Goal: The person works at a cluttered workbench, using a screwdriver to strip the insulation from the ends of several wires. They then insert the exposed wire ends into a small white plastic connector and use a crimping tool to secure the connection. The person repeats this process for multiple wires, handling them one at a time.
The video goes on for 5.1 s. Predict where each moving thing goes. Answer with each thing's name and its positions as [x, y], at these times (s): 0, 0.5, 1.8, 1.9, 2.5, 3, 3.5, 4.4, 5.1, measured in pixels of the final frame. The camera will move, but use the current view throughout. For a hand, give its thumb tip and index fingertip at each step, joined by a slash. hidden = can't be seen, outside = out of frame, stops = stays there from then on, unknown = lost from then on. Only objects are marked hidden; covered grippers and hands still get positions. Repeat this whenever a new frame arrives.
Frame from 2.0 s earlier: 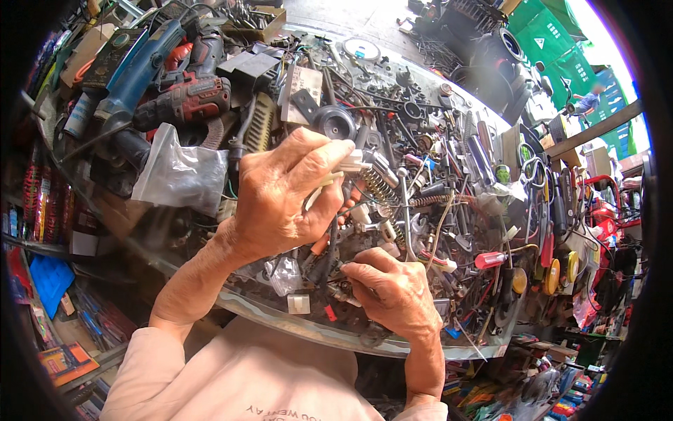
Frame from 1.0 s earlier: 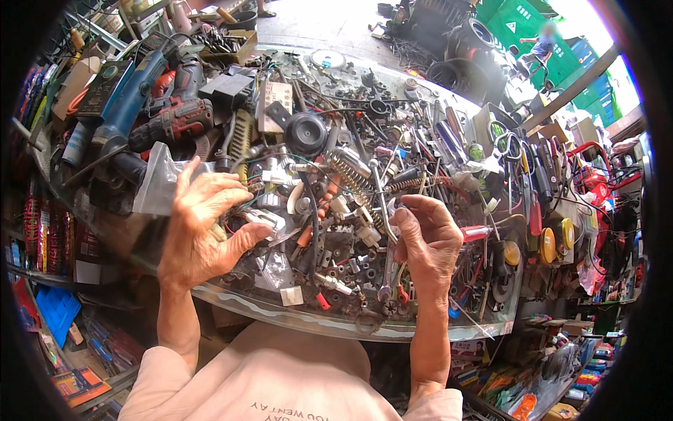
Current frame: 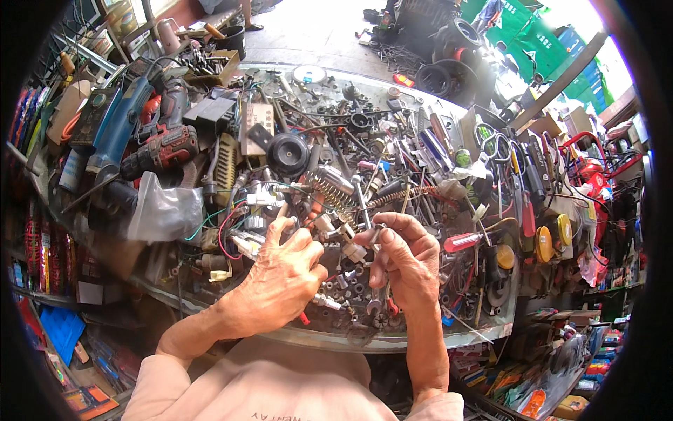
short silver bolt: [376, 232] [370, 229] [344, 245] [344, 246] [341, 251] [340, 244] [343, 255] [308, 212] [339, 251]
small flat metal fitting: hidden hidden hidden hidden [344, 246] [345, 247] [350, 254] [427, 225] [350, 256]
left hand: [310, 286]/[311, 279] [317, 283]/[329, 274] [334, 258]/[342, 230] [335, 261]/[343, 232] [331, 260]/[337, 234] [332, 244]/[346, 220] [337, 284]/[342, 244] [294, 213]/[309, 201] [340, 261]/[344, 242]
right hand: [386, 231]/[375, 217] [381, 233]/[379, 221] [346, 264]/[355, 243] [345, 262]/[355, 243] [342, 263]/[344, 245] [338, 269]/[350, 239] [340, 265]/[351, 240] [454, 221]/[435, 227] [342, 269]/[341, 240]

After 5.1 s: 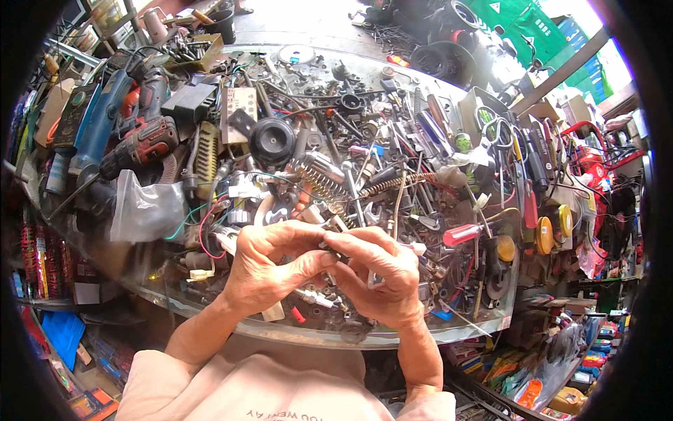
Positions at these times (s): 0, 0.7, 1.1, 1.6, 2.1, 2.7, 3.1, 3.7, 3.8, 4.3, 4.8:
short silver bolt: [327, 248] [325, 245] [385, 326] [380, 327] [335, 303] [312, 286] [318, 270] [358, 319] [348, 318] [321, 288] [320, 288]
small flat metal fitting: [339, 254] [373, 304] [390, 329] [395, 336] [412, 316] [406, 306] [405, 301] hidden hidden hidden hidden
left hand: [327, 260]/[332, 237] [326, 259]/[324, 239] [380, 341]/[391, 319] [372, 325]/[373, 316] [333, 310]/[328, 291] [317, 292]/[311, 284] [316, 277]/[318, 264] [368, 335]/[367, 311] [356, 328]/[357, 308] [327, 292]/[318, 281] [328, 294]/[316, 281]
right hand: [331, 267]/[328, 237] [329, 267]/[330, 244] [383, 340]/[396, 319] [381, 345]/[402, 320] [403, 324]/[419, 299] [396, 314]/[410, 293] [394, 309]/[410, 288] [353, 330]/[366, 307] [349, 328]/[358, 305] [408, 275]/[426, 251] [428, 275]/[432, 270]

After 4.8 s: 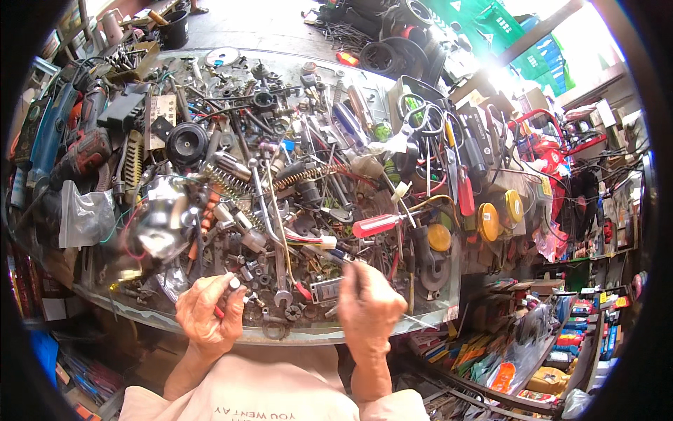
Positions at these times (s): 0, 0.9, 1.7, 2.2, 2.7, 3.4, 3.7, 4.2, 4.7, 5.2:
short silver bolt: [233, 284] [241, 280] [231, 276] [225, 288] [217, 249] hidden hidden hidden hidden hidden
short grey metal pin: [348, 269] [344, 298] [256, 299] hidden hidden hidden hidden hidden hidden hidden
L-shaped chrome socket wrench: [262, 204] [262, 204] [262, 204] [262, 204] [262, 204] [262, 204] [263, 204] [266, 205] [275, 194] [336, 180]
beige cable with red end: [281, 226] [281, 226] [281, 226] [281, 226] [281, 226] hidden hidden hidden hidden [363, 175]
left hand: [243, 290]/[228, 277] [242, 288]/[240, 267] [219, 286]/[235, 272] [230, 300]/[220, 285] [222, 261]/[206, 241] [250, 233]/[243, 217] [247, 238]/[244, 222] [234, 236]/[234, 218] [236, 242]/[236, 222] [234, 268]/[242, 251]
right hand: [349, 268]/[354, 263] [361, 310]/[360, 302] [274, 317]/[280, 307] [331, 295]/[337, 291] [375, 281]/[384, 278] [270, 222]/[290, 193] [265, 228]/[281, 214] [269, 222]/[279, 211] [281, 218]/[296, 214] [348, 206]/[362, 202]

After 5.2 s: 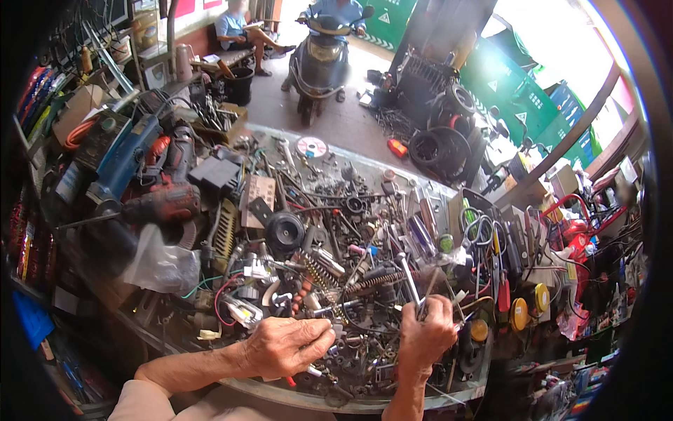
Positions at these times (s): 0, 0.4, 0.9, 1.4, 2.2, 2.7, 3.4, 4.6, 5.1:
brass-coloured coil spring: [319, 274] [319, 274] [319, 274] [319, 274] [288, 260] stops
left hand: [316, 346]/[330, 334] [316, 351]/[331, 340] [315, 352]/[330, 339] [314, 336]/[343, 319] [293, 300]/[309, 283] [303, 314]/[319, 302] [302, 319]/[328, 300] [303, 311]/[324, 297] [297, 288]/[308, 277]
right hand: [415, 304]/[427, 303] [424, 299]/[442, 298] [375, 307]/[379, 301] [381, 312]/[382, 299] [396, 323]/[396, 307] [430, 307]/[435, 303] [369, 327]/[372, 318] [360, 329]/[363, 321] [357, 327]/[351, 313]

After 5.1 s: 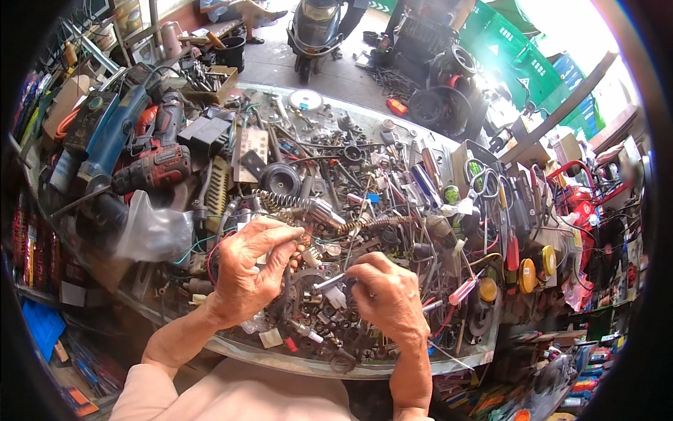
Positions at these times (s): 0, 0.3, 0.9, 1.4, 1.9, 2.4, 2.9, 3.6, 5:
short silver bolt: [302, 238] [309, 244] [317, 265] [319, 273] [329, 284] hidden hidden hidden [339, 297]
left hand: [291, 242]/[302, 229] [300, 258]/[306, 239] [309, 275]/[317, 258] [315, 281]/[320, 262] [319, 290]/[326, 271] [314, 295]/[321, 283] [320, 299]/[324, 283] [324, 296]/[323, 280] [332, 302]/[341, 281]
right hand: [359, 284]/[351, 269] [365, 253]/[369, 245] [367, 262]/[383, 256] [325, 289]/[331, 275] [329, 300]/[335, 283] [322, 309]/[335, 290] [325, 314]/[342, 292] [353, 301]/[361, 285] [371, 230]/[376, 227]

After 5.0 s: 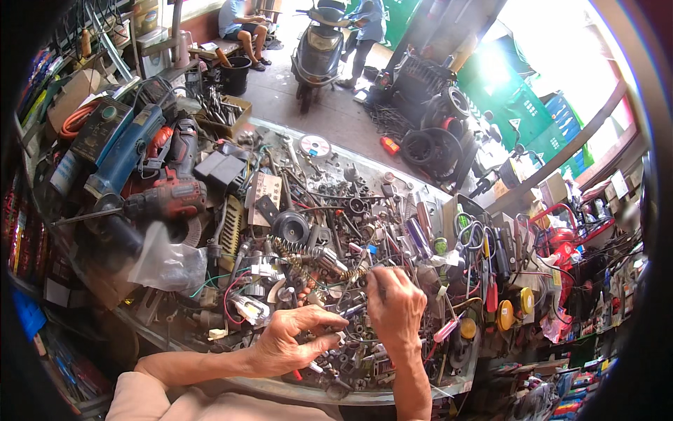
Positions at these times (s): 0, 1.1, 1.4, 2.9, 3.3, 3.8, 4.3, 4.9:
short silver bolt: [342, 335] hidden hidden hidden hidden hidden hidden [333, 306]
small dark screw: hidden hidden hidden hidden hidden hidden [350, 200] [368, 291]
left hand: [335, 338]/[344, 321] [337, 351]/[348, 338] [339, 350]/[352, 337] [341, 350]/[347, 343] [341, 350]/[347, 344] [341, 350]/[349, 343] [342, 351]/[349, 342] [325, 313]/[336, 301]
right hand: [370, 277]/[374, 275] [383, 253]/[386, 254] [357, 196]/[352, 193] [347, 190]/[345, 189] [346, 190]/[346, 189] [348, 195]/[346, 191] [349, 208]/[348, 191] [372, 305]/[372, 290]

